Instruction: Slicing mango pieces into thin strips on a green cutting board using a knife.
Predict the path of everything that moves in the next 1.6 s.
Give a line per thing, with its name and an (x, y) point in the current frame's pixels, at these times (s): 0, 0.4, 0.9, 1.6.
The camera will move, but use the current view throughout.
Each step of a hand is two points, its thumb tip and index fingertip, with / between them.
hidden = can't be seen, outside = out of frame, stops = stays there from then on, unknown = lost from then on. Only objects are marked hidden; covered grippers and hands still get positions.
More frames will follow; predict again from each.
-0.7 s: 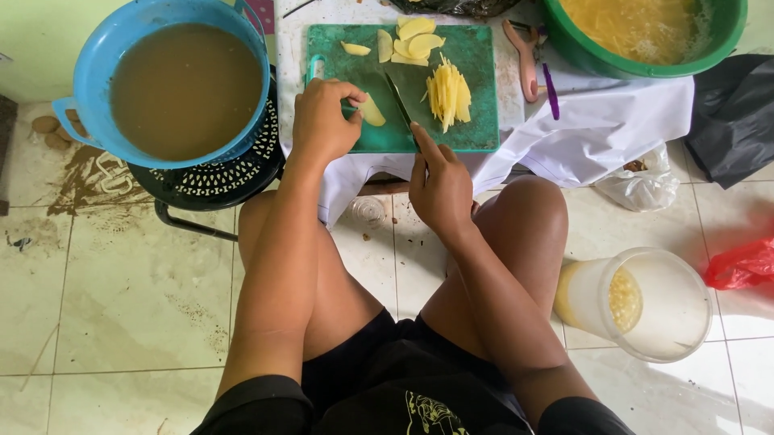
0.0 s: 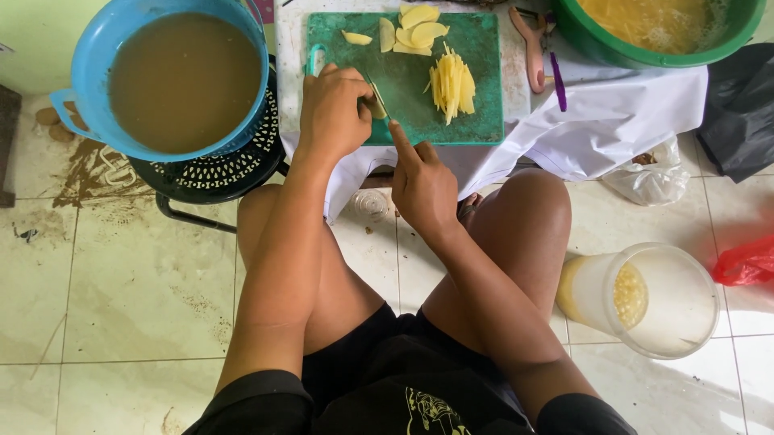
kitchen knife with dark handle: (386, 112) (384, 112) (385, 106) (433, 100)
left hand: (355, 108)/(368, 110) (357, 107)/(367, 111) (358, 107)/(367, 110) (415, 110)/(424, 82)
right hand: (407, 159)/(394, 123) (401, 160)/(393, 124) (406, 156)/(397, 119) (443, 146)/(429, 113)

